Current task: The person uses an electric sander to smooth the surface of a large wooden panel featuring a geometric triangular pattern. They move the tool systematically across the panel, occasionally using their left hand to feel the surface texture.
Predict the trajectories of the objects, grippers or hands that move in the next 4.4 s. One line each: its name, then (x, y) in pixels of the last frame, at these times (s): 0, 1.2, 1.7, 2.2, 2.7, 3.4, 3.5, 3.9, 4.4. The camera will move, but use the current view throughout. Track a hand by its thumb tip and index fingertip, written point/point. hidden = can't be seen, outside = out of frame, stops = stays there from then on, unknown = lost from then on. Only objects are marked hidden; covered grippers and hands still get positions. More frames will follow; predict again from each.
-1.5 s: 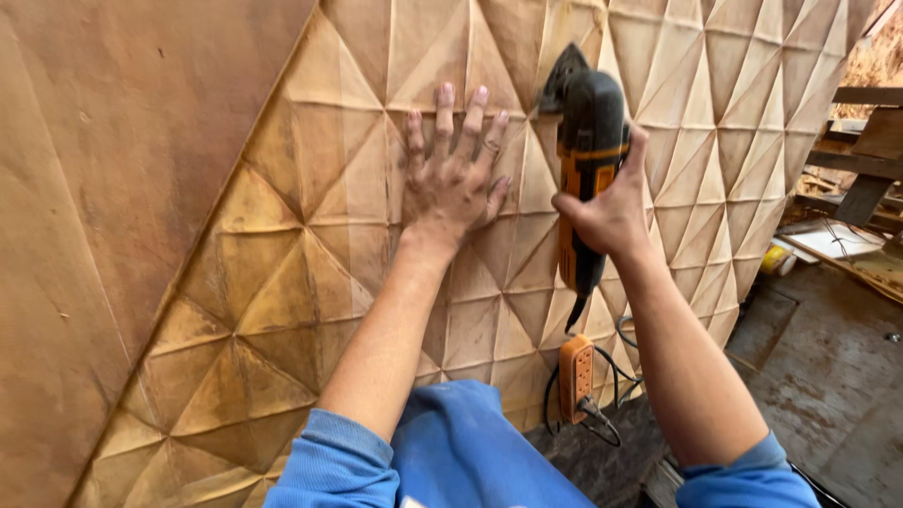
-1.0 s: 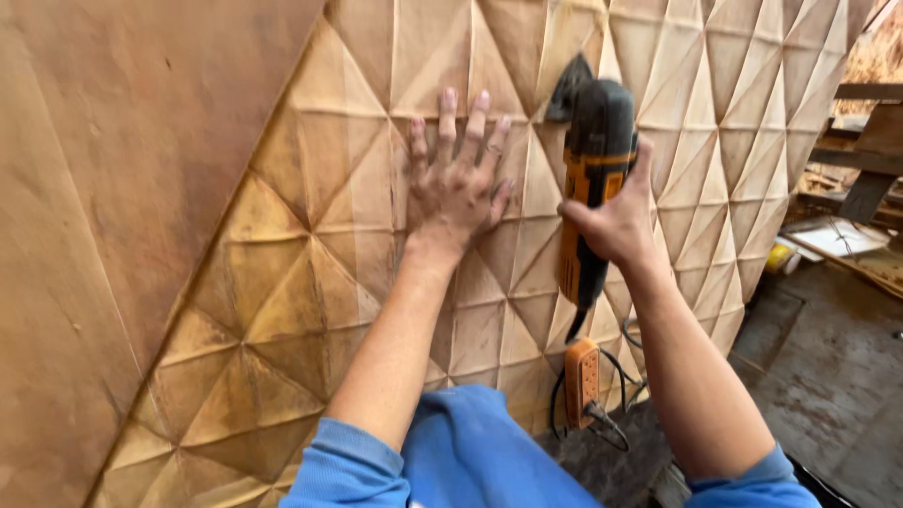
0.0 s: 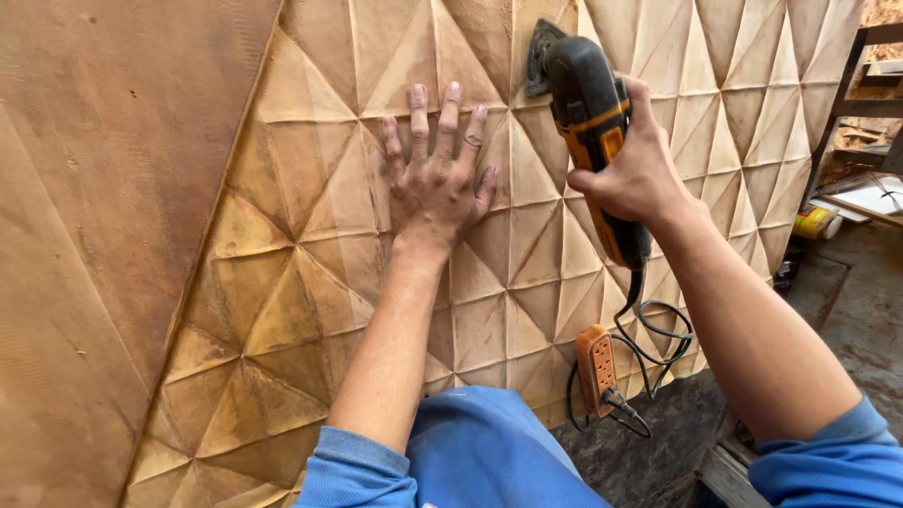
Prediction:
orange and black electric sander: (601, 150) (596, 128) (611, 95) (599, 111) (611, 144) (569, 160) (583, 108) (577, 117) (574, 145)
left hand: (488, 170)/(480, 111) (488, 167)/(479, 108) (488, 170)/(480, 111) (490, 170)/(482, 109) (486, 173)/(476, 117) (471, 159)/(472, 110) (470, 164)/(471, 116) (470, 166)/(471, 130) (468, 172)/(467, 139)
right hand: (570, 167)/(604, 80) (576, 162)/(599, 93) (587, 123)/(620, 54) (575, 144)/(608, 73) (582, 165)/(622, 107) (522, 151)/(588, 94) (538, 117)/(597, 84) (533, 131)/(596, 92) (538, 150)/(591, 114)

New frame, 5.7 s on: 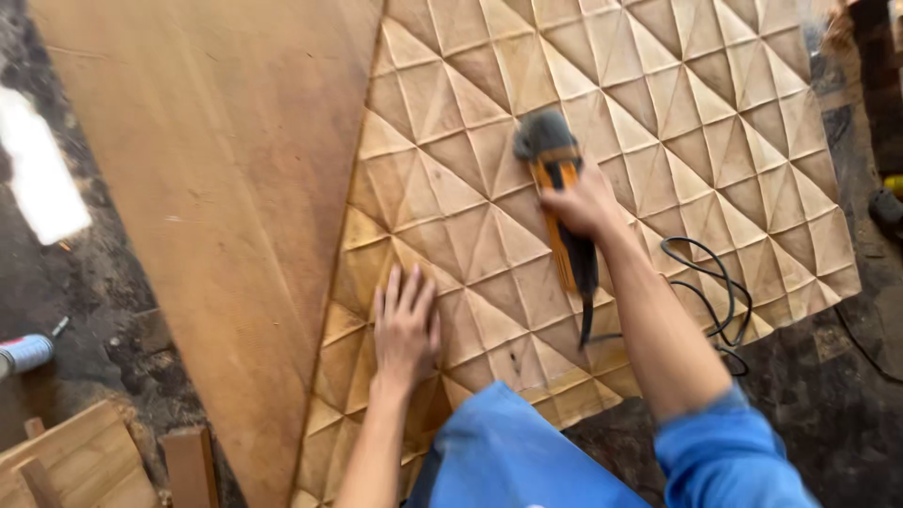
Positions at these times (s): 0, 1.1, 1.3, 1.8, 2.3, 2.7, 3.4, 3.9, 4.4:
orange and black electric sander: (560, 190) outside (98, 394) (86, 149) outside outside (391, 38) (358, 24) (407, 99)
orange power strip: (654, 344) (654, 344) (654, 344) (654, 344) (654, 344) (654, 344) (446, 352) (300, 329) (318, 323)
left hand: (434, 314)/(430, 279) outside/(116, 473) outside/(106, 356) outside/(100, 169) outside (259, 44)/(328, 25) (333, 60)/(383, 58) (286, 42)/(347, 53) (337, 112)/(415, 99)
right hand: (544, 198)/(564, 165) outside/(238, 469) (26, 408)/(118, 346) (173, 267)/(238, 255) (333, 364)/(341, 376) (591, 374)/(579, 413) (390, 322)/(376, 369) (244, 289)/(237, 337) (377, 88)/(434, 130)

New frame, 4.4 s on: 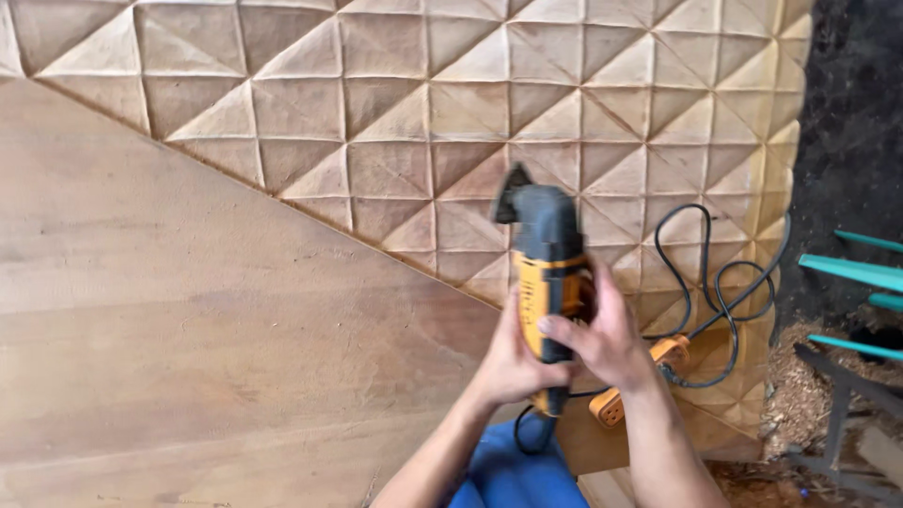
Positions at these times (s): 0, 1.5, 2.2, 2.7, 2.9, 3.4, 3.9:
orange and black electric sander: (547, 289) (537, 146) (514, 100) (548, 136) stops
left hand: (575, 369)/(541, 278) (412, 209)/(375, 170) (407, 207)/(382, 156) stops
right hand: (549, 322)/(568, 265) (531, 171)/(532, 104) (510, 138)/(502, 75) (533, 162)/(532, 95) stops

